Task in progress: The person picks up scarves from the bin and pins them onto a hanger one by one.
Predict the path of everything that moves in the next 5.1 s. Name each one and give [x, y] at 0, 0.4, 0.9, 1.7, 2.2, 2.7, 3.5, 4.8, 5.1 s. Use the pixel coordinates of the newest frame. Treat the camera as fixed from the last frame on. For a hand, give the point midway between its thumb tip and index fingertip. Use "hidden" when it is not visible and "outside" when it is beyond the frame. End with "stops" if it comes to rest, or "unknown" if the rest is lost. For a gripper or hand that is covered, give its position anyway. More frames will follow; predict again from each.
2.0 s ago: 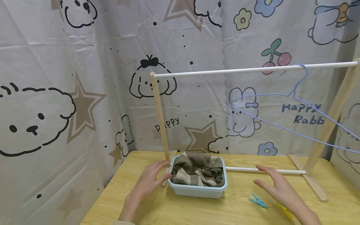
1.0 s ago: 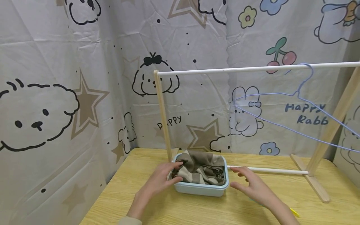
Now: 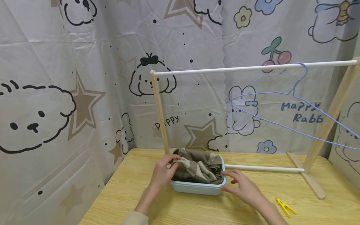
brown plaid scarf: [197, 167] [195, 167] [194, 170] [197, 168] [198, 167] [198, 167] [197, 162] [193, 137] [188, 129]
left hand: [181, 160] [175, 155] [182, 176] [192, 173] [192, 172] [194, 174] [189, 145] [184, 92] [182, 79]

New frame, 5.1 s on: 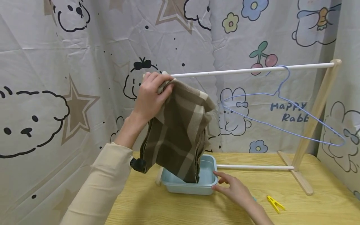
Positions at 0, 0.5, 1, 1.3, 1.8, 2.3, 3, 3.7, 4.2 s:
brown plaid scarf: [179, 130] [170, 117] [164, 127] [161, 136] [156, 141] [154, 145] [153, 149] [154, 157] [156, 161]
left hand: [172, 82] [159, 65] [152, 72] [147, 82] [143, 89] [142, 92] [139, 97] [144, 107] [149, 112]
right hand: [211, 177] [211, 178] [217, 171] [227, 167] [245, 154] [266, 139] [297, 121] [315, 116] [314, 118]

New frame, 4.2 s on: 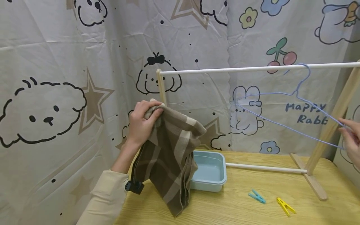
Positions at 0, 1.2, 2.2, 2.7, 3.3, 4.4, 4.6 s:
brown plaid scarf: [168, 156] [183, 156] [202, 163] [206, 169] [217, 176] [219, 179] [215, 176]
blue wire hanger: [296, 105] [285, 106] [238, 120] [230, 127] [223, 132] [206, 148] [205, 150]
left hand: [162, 107] [174, 99] [197, 105] [203, 116] [213, 130] [215, 132] [213, 120]
right hand: [335, 121] [327, 128] [281, 141] [272, 148] [268, 154] [253, 171] [251, 175]

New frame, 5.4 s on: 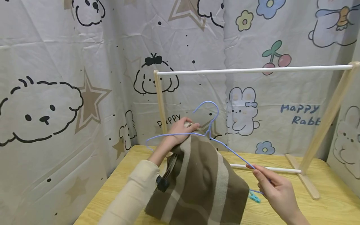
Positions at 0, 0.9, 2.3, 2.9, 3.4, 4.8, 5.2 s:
brown plaid scarf: [201, 184] [204, 191] [214, 190] [209, 189] [216, 191] [217, 188] [221, 194]
blue wire hanger: [207, 147] [212, 145] [214, 143] [213, 144] [218, 140] [215, 149] [221, 142]
left hand: [194, 123] [204, 161] [194, 160] [195, 149] [193, 164] [199, 151] [207, 165]
right hand: [249, 168] [254, 165] [257, 164] [256, 165] [261, 160] [265, 169] [269, 162]

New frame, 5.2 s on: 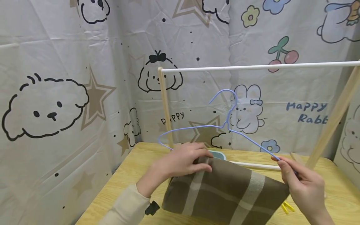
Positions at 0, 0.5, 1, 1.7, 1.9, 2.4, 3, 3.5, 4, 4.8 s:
brown plaid scarf: [225, 191] [227, 186] [226, 190] [224, 183] [225, 182] [224, 185] [223, 192] [211, 183] [206, 175] [194, 159]
blue wire hanger: [226, 139] [222, 136] [220, 142] [232, 138] [232, 138] [229, 141] [223, 142] [210, 131] [200, 124] [188, 115]
left hand: [210, 163] [220, 154] [217, 159] [184, 148] [180, 142] [188, 144] [171, 143] [159, 141] [154, 138] [149, 136]
right hand: [274, 160] [268, 161] [270, 161] [284, 157] [285, 158] [285, 159] [278, 156] [277, 149] [264, 159] [250, 176]

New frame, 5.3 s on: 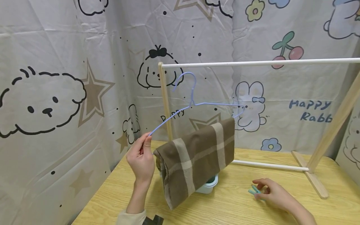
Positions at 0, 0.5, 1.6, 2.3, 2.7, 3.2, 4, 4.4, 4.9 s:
brown plaid scarf: [196, 159] [197, 161] [198, 162] [202, 166] [204, 169] [208, 171] [211, 178] [211, 178] [213, 181]
blue wire hanger: [193, 114] [195, 116] [195, 114] [201, 116] [204, 119] [209, 119] [214, 121] [218, 123] [220, 125]
teal clothespin: [255, 191] [256, 192] [252, 174] [247, 172] [240, 170] [230, 158] [194, 143] [182, 143] [177, 146]
left hand: [153, 134] [153, 135] [151, 134] [151, 134] [154, 135] [158, 136] [162, 137] [165, 138] [168, 139]
right hand: [251, 186] [252, 188] [249, 172] [246, 170] [241, 168] [233, 157] [204, 141] [191, 141] [184, 144]

